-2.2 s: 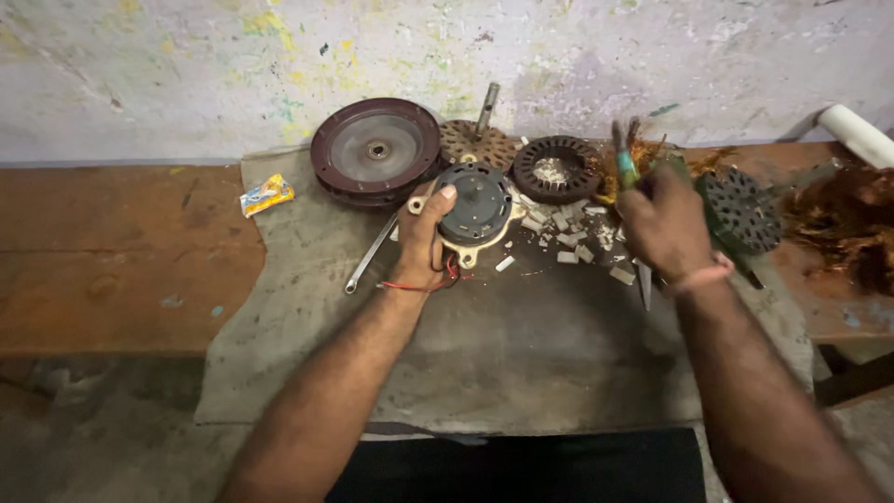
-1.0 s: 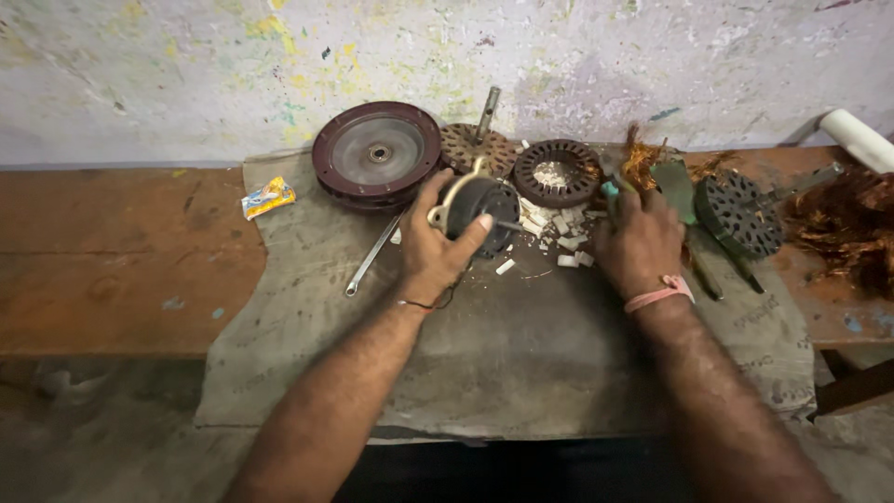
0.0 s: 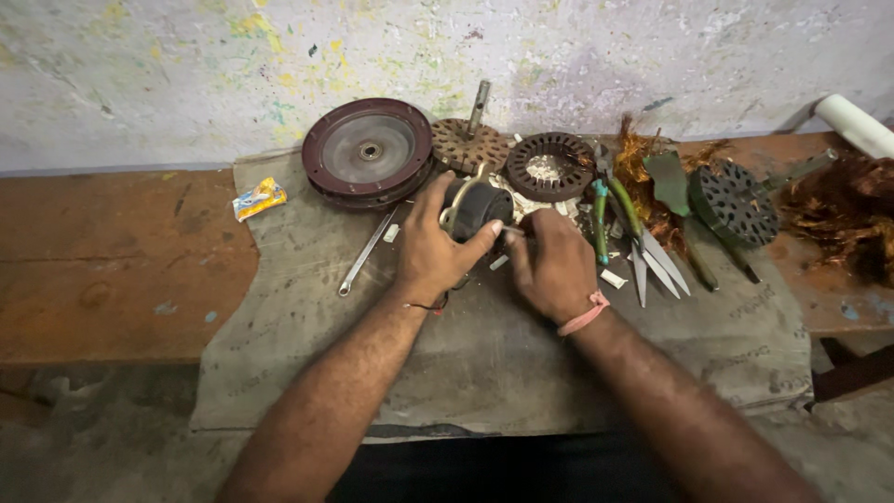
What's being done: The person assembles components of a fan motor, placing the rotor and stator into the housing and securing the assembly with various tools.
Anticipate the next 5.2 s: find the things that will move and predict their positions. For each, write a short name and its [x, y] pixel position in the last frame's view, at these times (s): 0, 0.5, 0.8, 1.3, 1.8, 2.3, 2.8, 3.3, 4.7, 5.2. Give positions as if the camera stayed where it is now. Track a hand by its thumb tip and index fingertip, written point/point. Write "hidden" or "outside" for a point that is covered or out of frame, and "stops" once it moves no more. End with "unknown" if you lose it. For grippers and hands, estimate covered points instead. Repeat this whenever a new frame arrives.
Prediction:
black fan motor with cream mounting flange: [476, 208] [477, 207] [476, 208] [477, 208] [476, 208] [499, 222] [499, 223] [493, 221] [477, 214] [476, 213]
green-handled cutting pliers: [608, 200] [608, 200] [608, 200] [608, 200] [608, 200] [602, 180] [561, 220] [562, 218] [629, 211] [629, 211]
left hand: [495, 226]/[449, 171] [496, 226]/[448, 171] [496, 230]/[448, 172] [497, 230]/[449, 171] [502, 233]/[429, 166] [507, 253]/[472, 186] [492, 264]/[495, 203] [495, 265]/[487, 200] [493, 234]/[431, 187] [492, 232]/[432, 188]
right hand: [514, 228]/[530, 229] [508, 237]/[526, 225] [508, 226]/[523, 239] [513, 226]/[525, 233] [513, 226]/[530, 243] [589, 217]/[617, 186] [573, 258]/[577, 201] [586, 259]/[579, 206] [510, 246]/[526, 233] [507, 244]/[524, 232]

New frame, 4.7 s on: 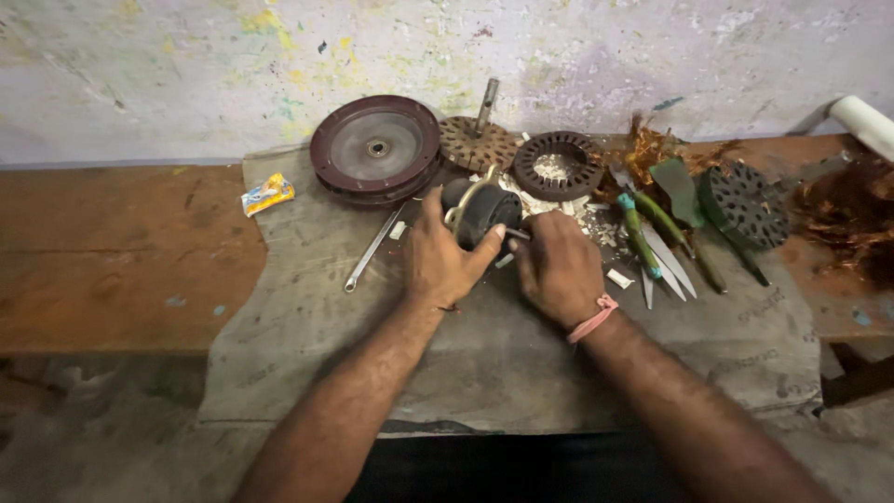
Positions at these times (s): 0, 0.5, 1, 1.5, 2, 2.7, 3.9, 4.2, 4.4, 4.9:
right hand: [516, 245]/[532, 232] [513, 244]/[530, 232] [517, 245]/[532, 238] [513, 237]/[529, 239] [515, 239]/[531, 237] [528, 227]/[545, 253] [523, 236]/[539, 242] [512, 240]/[530, 239] [518, 228]/[535, 250] [514, 241]/[529, 241]

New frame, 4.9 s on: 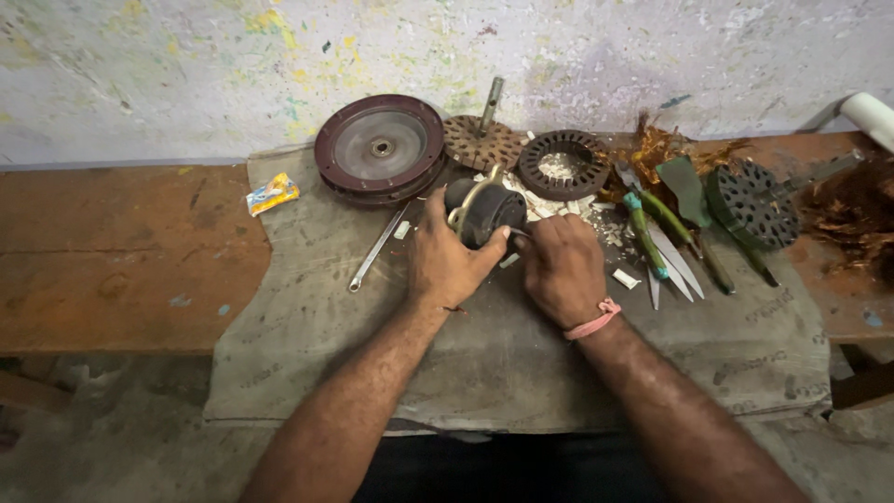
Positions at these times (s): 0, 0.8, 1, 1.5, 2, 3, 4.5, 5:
black fan motor with cream mounting flange: [487, 212] [488, 212] [490, 214] [504, 217] [634, 117] [817, 125] [833, 129] [833, 129]
left hand: [504, 233]/[441, 185] [504, 231]/[445, 184] [505, 232]/[443, 183] [467, 220]/[471, 185] [466, 212]/[475, 184] [497, 220]/[490, 223] [471, 181]/[477, 148] [481, 144]/[479, 136]
right hand: [521, 241]/[536, 241] [533, 231]/[544, 252] [533, 234]/[555, 237] [515, 253]/[522, 179] [650, 132]/[690, 93] [818, 114]/[829, 115] [533, 167]/[538, 158] [561, 152]/[575, 157]

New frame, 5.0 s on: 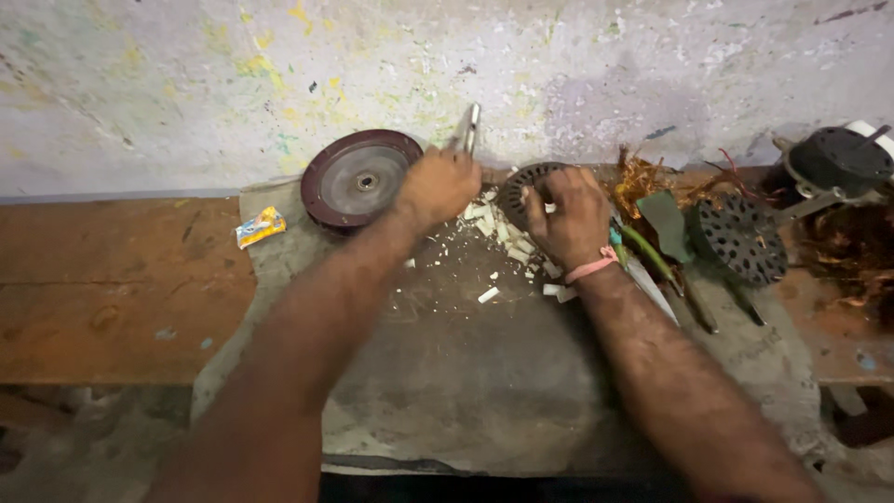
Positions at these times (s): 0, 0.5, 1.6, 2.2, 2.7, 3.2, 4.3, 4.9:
rusty slotted stator disc with shaft: [462, 170] [458, 239] [438, 251] [440, 252] [437, 250] [436, 250] [440, 248] [449, 244]
left hand: [458, 182]/[456, 173] [439, 211]/[424, 215] [414, 253]/[410, 243] [416, 251]/[413, 242] [417, 250]/[409, 249] [417, 250]/[409, 250] [403, 246]/[402, 242] [373, 208]/[357, 198]
right hand: [532, 191]/[545, 195] [541, 181]/[554, 186] [466, 257]/[456, 238] [468, 236]/[463, 227] [465, 249]/[456, 238] [461, 265]/[451, 243] [468, 260]/[465, 235] [468, 241]/[476, 233]

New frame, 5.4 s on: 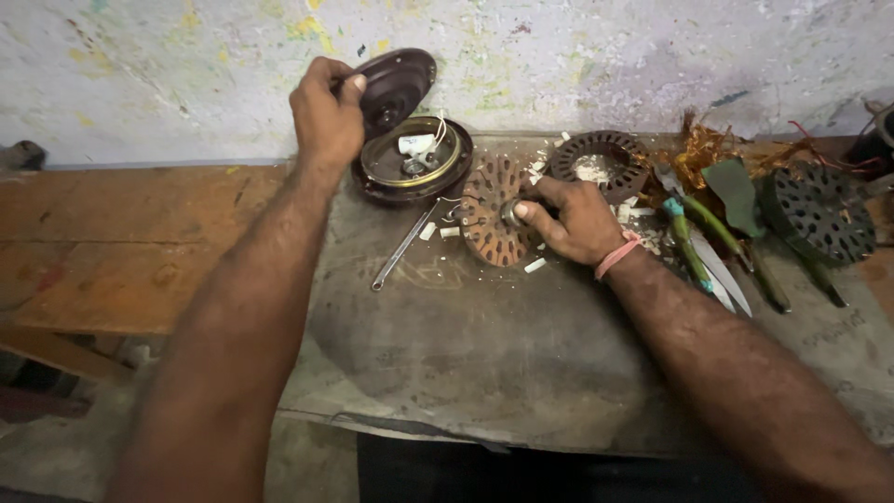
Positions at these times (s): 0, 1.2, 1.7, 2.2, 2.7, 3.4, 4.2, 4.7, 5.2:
rusty slotted stator disc with shaft: [500, 211] [485, 223] [490, 217] [482, 220] stops
round maroon and grey fan housing cover: [387, 94] [404, 149] stops
dark green piece of sandpaper: [733, 191] hidden [738, 164] [509, 187] [548, 164] [552, 175] [498, 175] [513, 214] [511, 202]
left hand: [358, 78]/[348, 72] [473, 231]/[457, 188] [473, 225]/[452, 186] [465, 237]/[469, 193] [448, 234]/[469, 206] [505, 178]/[505, 185] [490, 165]/[499, 176] [492, 167]/[502, 173] [496, 172]/[500, 182]
right hand: [520, 206]/[526, 198] [684, 143]/[716, 130] [736, 171]/[744, 164] [521, 211]/[521, 196] [543, 185]/[555, 178] [533, 194]/[556, 156] [507, 184]/[523, 178] [522, 216]/[526, 215] [527, 203]/[536, 199]

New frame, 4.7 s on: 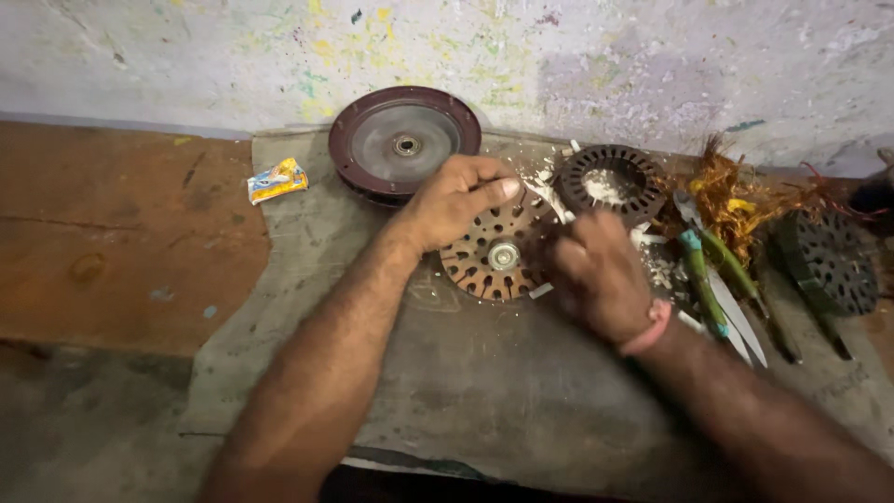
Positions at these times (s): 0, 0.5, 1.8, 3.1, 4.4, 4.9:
dark green piece of sandpaper: [548, 251] [543, 235] [555, 253] [564, 227] [549, 256] [551, 256]
right hand: [549, 248]/[557, 250] [553, 232]/[569, 231] [554, 251]/[569, 246] [553, 217]/[577, 222] [547, 256]/[559, 249] [550, 247]/[572, 251]

